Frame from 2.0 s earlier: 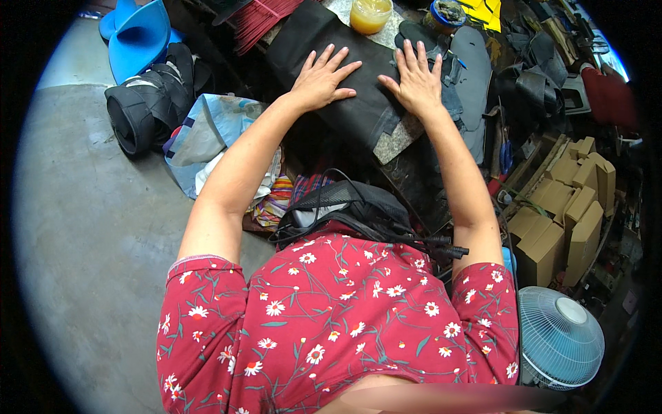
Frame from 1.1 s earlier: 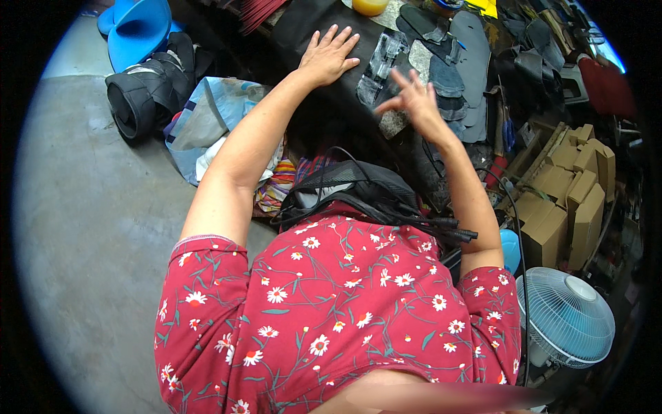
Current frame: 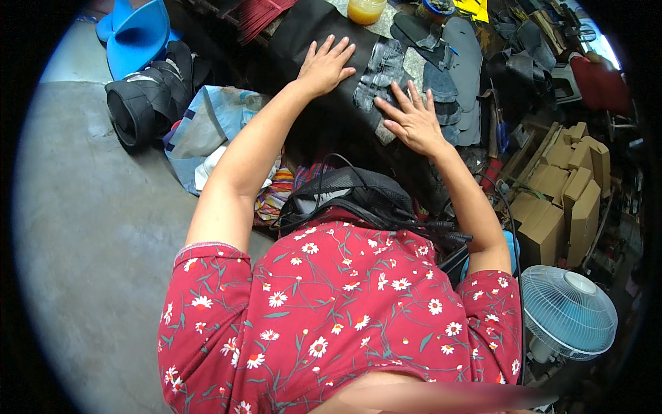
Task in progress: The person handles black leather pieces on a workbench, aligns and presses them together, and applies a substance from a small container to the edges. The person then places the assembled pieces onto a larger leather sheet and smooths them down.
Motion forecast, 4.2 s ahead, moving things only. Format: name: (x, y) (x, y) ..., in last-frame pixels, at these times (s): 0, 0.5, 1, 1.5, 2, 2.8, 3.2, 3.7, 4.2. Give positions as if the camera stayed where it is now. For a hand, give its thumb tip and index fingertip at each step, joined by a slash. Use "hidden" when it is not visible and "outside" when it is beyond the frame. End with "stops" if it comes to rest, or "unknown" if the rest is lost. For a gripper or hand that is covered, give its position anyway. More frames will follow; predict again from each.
black leather sheet: (339, 72) (340, 72) (336, 70) (336, 68) (339, 68) (389, 80) (375, 79) (368, 76) (353, 74)
left hand: (352, 71)/(353, 45) (347, 79)/(350, 53) (350, 82)/(351, 55) (348, 67)/(352, 48) (346, 49)/(346, 38) (392, 25)/(392, 17) (379, 35)/(381, 19) (354, 76)/(358, 54) (342, 62)/(349, 42)
right hand: (386, 120)/(379, 100) (386, 71)/(404, 52) (398, 35)/(389, 38) outside (451, 27)/(464, 7) (454, 77)/(491, 57) (442, 64)/(470, 46) (434, 61)/(458, 41) (390, 94)/(389, 71)

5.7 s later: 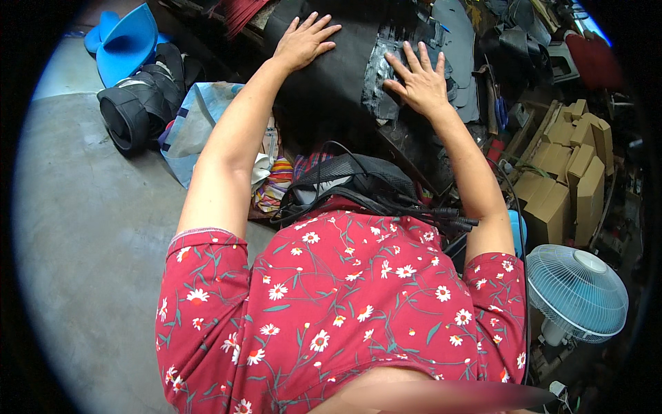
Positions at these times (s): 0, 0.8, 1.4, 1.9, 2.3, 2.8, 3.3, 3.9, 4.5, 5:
black leather sheet: (346, 64) (348, 47) (349, 49) (347, 50) (351, 54) (345, 50) (353, 56) (344, 62) stops
left hand: (333, 46)/(338, 25) (328, 55)/(333, 35) outside outside outside outside (347, 39)/(354, 17) (334, 49)/(331, 26) stops
right hand: (385, 84)/(390, 55) (426, 52)/(423, 41) (420, 31)/(440, 7) (420, 24)/outside (422, 17)/outside (416, 38)/(446, 17) (431, 51)/(447, 25) (387, 35)/(387, 20) (378, 50)/(372, 33) (369, 119)/(359, 97)

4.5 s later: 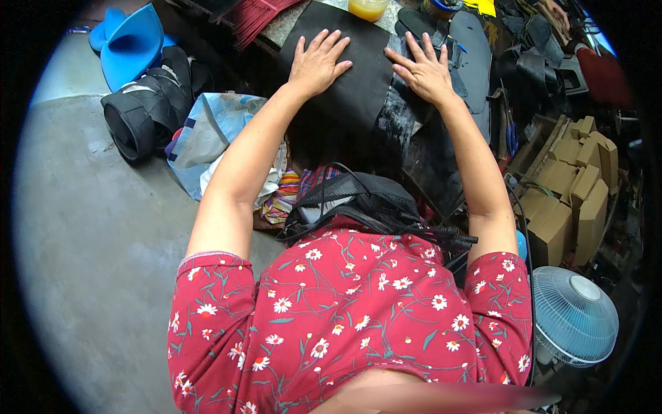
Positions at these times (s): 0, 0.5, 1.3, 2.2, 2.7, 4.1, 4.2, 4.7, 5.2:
black leather sheet: (354, 81) (355, 78) (354, 78) (355, 79) (361, 79) (360, 90) stops
left hand: (350, 64)/(346, 38) (350, 62)/(346, 36) (350, 64)/(346, 39) (354, 45)/(350, 23) unknown
right hand: (392, 68)/(387, 49) (380, 141)/(371, 117) (388, 31)/(386, 24) (414, 43)/(408, 14) (431, 89)/(460, 62) (424, 70)/(413, 67) (408, 84)/(400, 74) (395, 131)/(391, 104) (391, 147)/(383, 122)

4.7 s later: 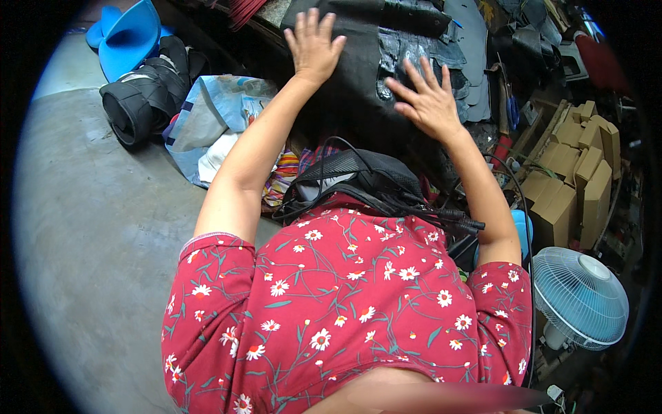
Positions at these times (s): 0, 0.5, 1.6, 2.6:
black leather sheet: (360, 67) (361, 67) (354, 61) (361, 54)
left hand: (343, 39)/(329, 15) (306, 43)/(288, 50) (301, 69)/(297, 60) (301, 33)/(301, 19)
right hand: (394, 104)/(388, 78) (390, 121)/(381, 96) (396, 4)/outside (428, 34)/(440, 2)

